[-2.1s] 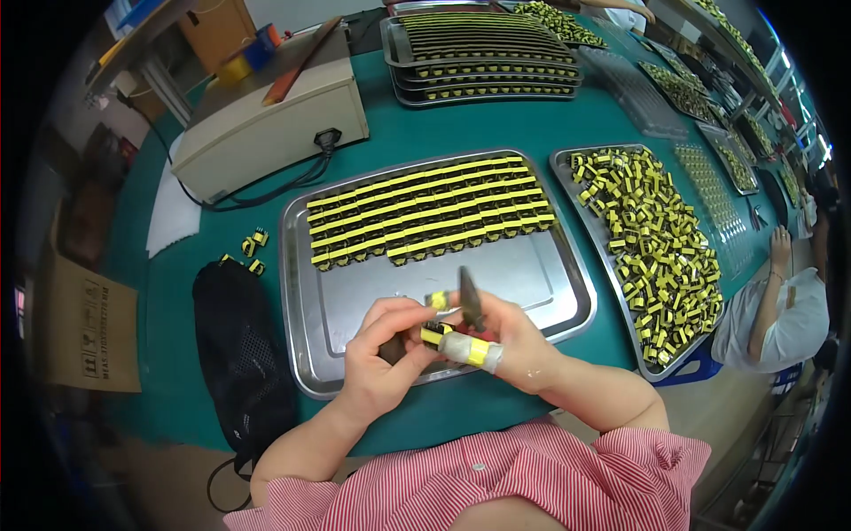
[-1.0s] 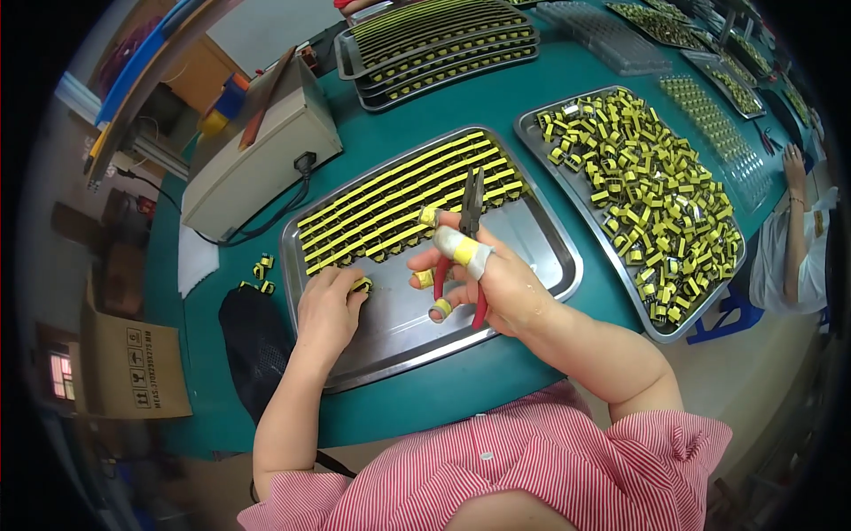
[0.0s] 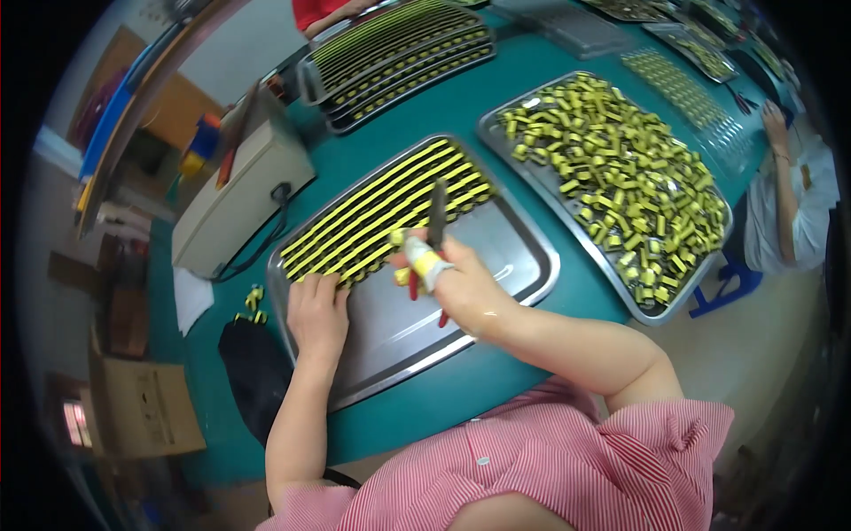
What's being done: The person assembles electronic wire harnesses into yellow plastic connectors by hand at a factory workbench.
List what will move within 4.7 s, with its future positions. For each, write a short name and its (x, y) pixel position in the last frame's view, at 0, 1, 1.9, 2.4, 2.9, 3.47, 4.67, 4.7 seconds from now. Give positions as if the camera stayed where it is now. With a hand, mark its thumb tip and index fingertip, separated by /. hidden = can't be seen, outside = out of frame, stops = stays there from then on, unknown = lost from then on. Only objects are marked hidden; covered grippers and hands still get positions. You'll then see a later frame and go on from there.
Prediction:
red-handled needle-nose pliers: (433, 244) (577, 176) (409, 301) (411, 298) (425, 307) stops
small yellow and black component: hidden hidden (385, 330) (390, 325) (357, 323) (359, 327) stops
small flat brown plate: hidden (369, 366) (358, 359) (360, 353) (339, 347) (340, 349) stops
left hand: (341, 293)/(335, 281) (392, 364)/(381, 342) (395, 345)/(372, 319) (393, 340)/(382, 319) (365, 333)/(349, 311) (376, 334)/(354, 319) stops
right hand: (403, 245)/(395, 241) (587, 197)/(581, 167) (392, 330)/(390, 328) (394, 311)/(388, 332) (416, 323)/(411, 299) (438, 307)/(431, 285) (443, 309)/(433, 288) (446, 307)/(434, 289)

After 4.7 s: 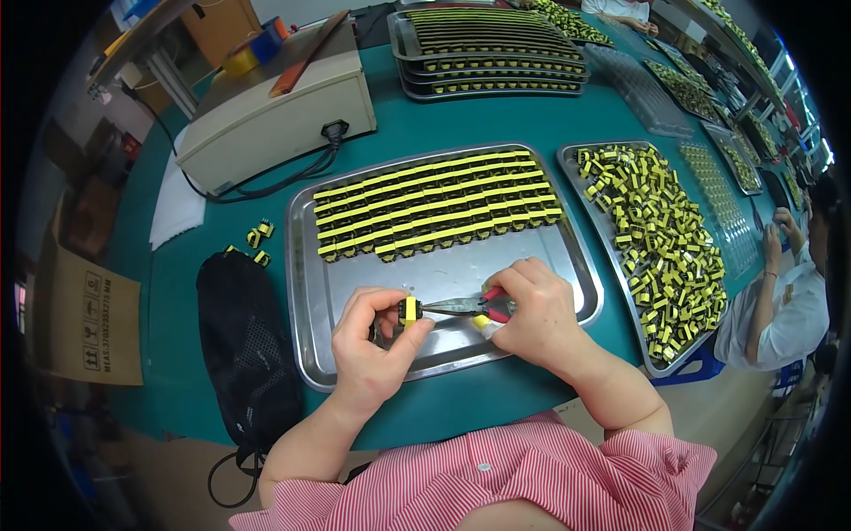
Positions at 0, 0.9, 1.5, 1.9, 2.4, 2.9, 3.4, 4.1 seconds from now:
red-handled needle-nose pliers: (479, 307) (474, 300) (475, 309) (478, 299) (479, 297) (475, 302) (482, 306) (489, 292)
small yellow and black component: (410, 311) (410, 304) (412, 311) (414, 301) (415, 303) (412, 304) (415, 306) (439, 314)
small flat brown plate: (379, 332) (379, 325) (386, 333) (389, 321) (387, 321) (381, 324) (383, 326) (405, 332)
left hand: (425, 324)/(405, 302) (428, 319)/(409, 294) (428, 327)/(405, 305) (426, 316)/(411, 289) (428, 321)/(414, 287) (429, 324)/(410, 294) (427, 325)/(410, 296) (447, 336)/(440, 295)
right hand: (495, 312)/(495, 291) (477, 313)/(489, 288) (490, 317)/(493, 299) (476, 308)/(482, 278) (478, 309)/(489, 278) (483, 312)/(489, 281) (501, 313)/(496, 291) (463, 310)/(437, 313)

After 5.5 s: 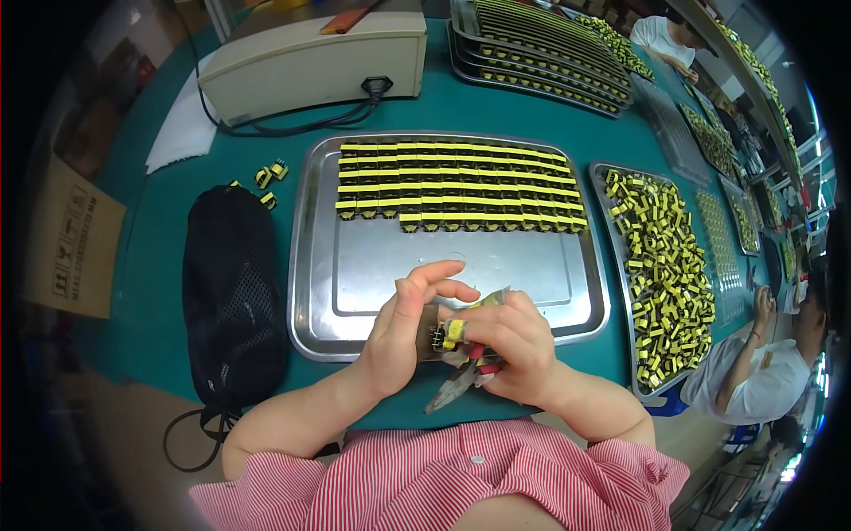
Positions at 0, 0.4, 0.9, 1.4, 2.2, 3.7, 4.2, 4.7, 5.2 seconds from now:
red-handled needle-nose pliers: (469, 373) (462, 381) (459, 381) (460, 378) (457, 376) (576, 257) (584, 258) (558, 270) (673, 260)
small yellow and black component: (449, 333) (447, 338) (445, 338) (445, 335) (449, 332) (378, 234) (387, 222) (402, 220) (408, 223)
left hand: (393, 276)/(457, 266) (409, 293)/(462, 272) (405, 280)/(468, 276) (406, 272)/(471, 275) (434, 283)/(468, 279) (368, 243)/(364, 224) (371, 230)/(374, 217) (379, 227)/(386, 205) (423, 325)/(436, 297)
right hand: (473, 347)/(464, 329) (472, 356)/(461, 332) (471, 360)/(462, 336) (466, 360)/(461, 332) (471, 359)/(464, 332) (546, 264)/(543, 223) (538, 268)/(537, 233) (528, 285)/(536, 251) (677, 284)/(678, 267)

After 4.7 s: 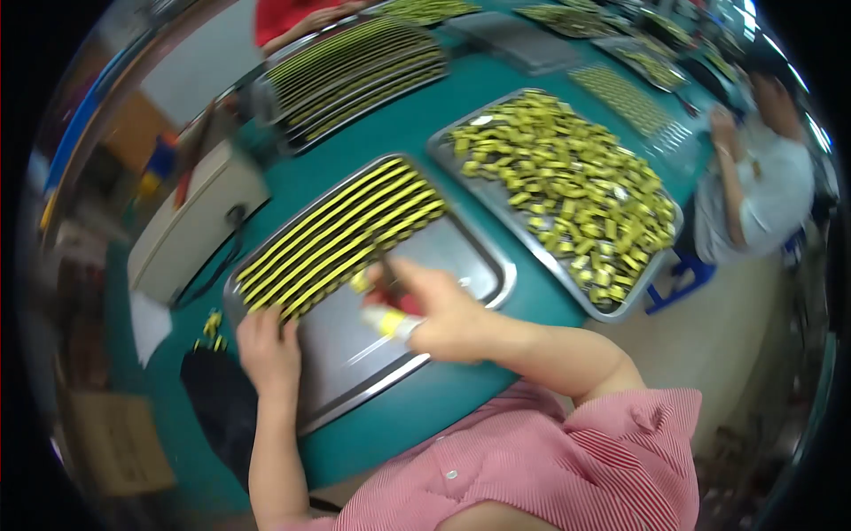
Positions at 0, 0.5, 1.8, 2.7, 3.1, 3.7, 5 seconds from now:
red-handled needle-nose pliers: (394, 283) (553, 163) (369, 295) (363, 317) (364, 320) (378, 329) (375, 334)
small yellow and black component: (289, 315) (265, 330) stops
small yellow and black component: hidden hidden (346, 338) (351, 353) (352, 354) (314, 353) (319, 354)
small flat brown plate: hidden hidden (319, 388) (322, 382) (327, 381) (299, 378) (303, 381)
left hand: (288, 325)/(277, 309) (335, 385)/(322, 363) (346, 372)/(326, 341) (358, 368)/(338, 352) (362, 367)/(343, 348) (327, 363)/(310, 346) (335, 364)/(310, 352)
right hand: (369, 317)/(364, 283) (574, 181)/(565, 164) (355, 329)/(346, 326) (354, 337)/(347, 353) (356, 338)/(352, 355) (383, 338)/(381, 311) (383, 344)/(378, 313)

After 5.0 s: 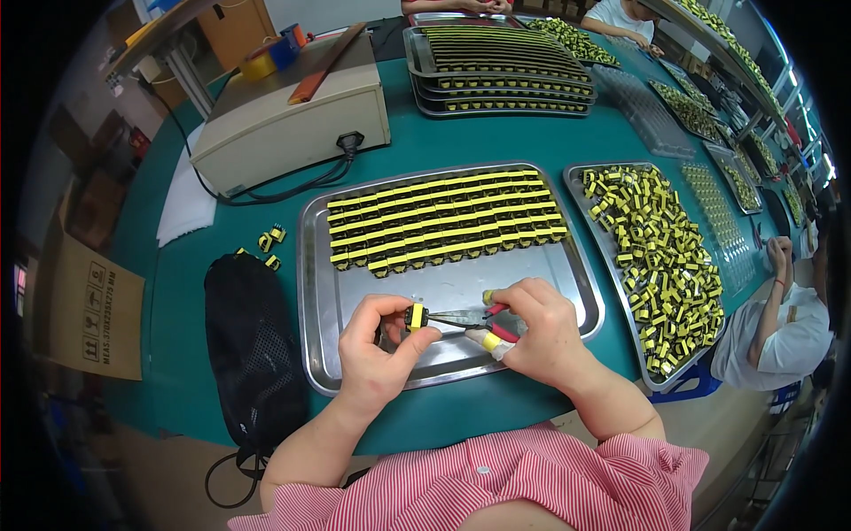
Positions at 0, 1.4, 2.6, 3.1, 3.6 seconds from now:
red-handled needle-nose pliers: (481, 320) (487, 322) (464, 389) (456, 393) (447, 400)
small yellow and black component: (416, 316) (428, 315) (443, 353) (437, 358) (433, 359)
small flat brown plate: (384, 336) (399, 331) (420, 358) (423, 359) (423, 364)
left hand: (428, 332)/(408, 309) (431, 330)/(428, 303) (378, 309)/(437, 296) (389, 314)/(446, 300) (393, 311)/(455, 300)
right hand: (481, 332)/(497, 302) (472, 342)/(475, 320) (473, 372)/(456, 349) (469, 375)/(453, 351) (462, 380)/(447, 356)

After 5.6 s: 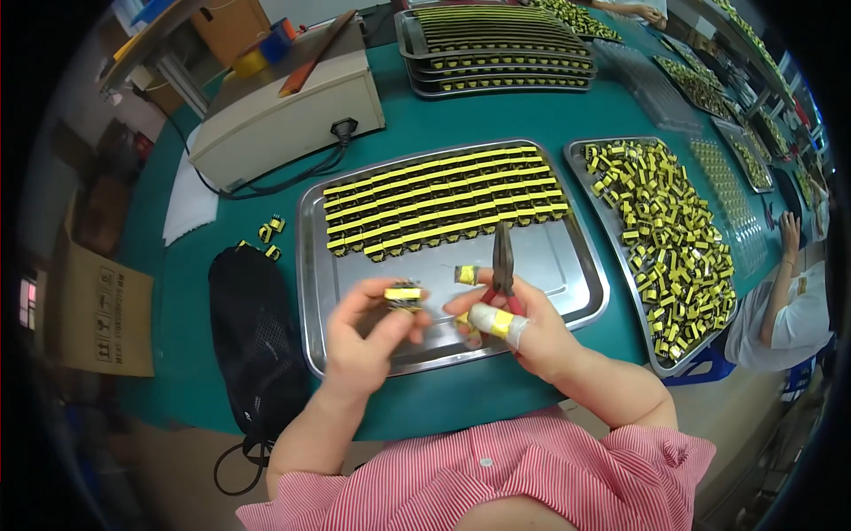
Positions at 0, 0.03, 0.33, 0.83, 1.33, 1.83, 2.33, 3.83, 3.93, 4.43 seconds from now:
red-handled needle-nose pliers: (503, 280) (508, 275) (520, 273) (514, 284) (501, 294) (639, 270) (628, 277) (478, 304) (475, 303) (478, 297)
small yellow and black component: (403, 296) (394, 290) (348, 258) (355, 258) stops
small flat brown plate: (374, 319) (362, 313) hidden hidden hidden hidden (405, 342) (395, 321) (391, 320) (383, 316)
left hand: (408, 310)/(409, 281) (396, 307)/(396, 276) (349, 270)/(340, 248) (351, 267)/(348, 255) (355, 264)/(352, 246) (407, 340)/(406, 317) (427, 340)/(426, 320) (427, 322)/(425, 293) (420, 318)/(416, 290) (423, 314)/(408, 286)
right hand: (474, 312)/(466, 273) (477, 306)/(471, 268) (485, 305)/(480, 276) (481, 318)/(474, 284) (472, 320)/(466, 288) (642, 285)/(647, 266) (644, 293)/(641, 277) (474, 320)/(480, 292) (477, 317)/(481, 288) (488, 308)/(487, 278)

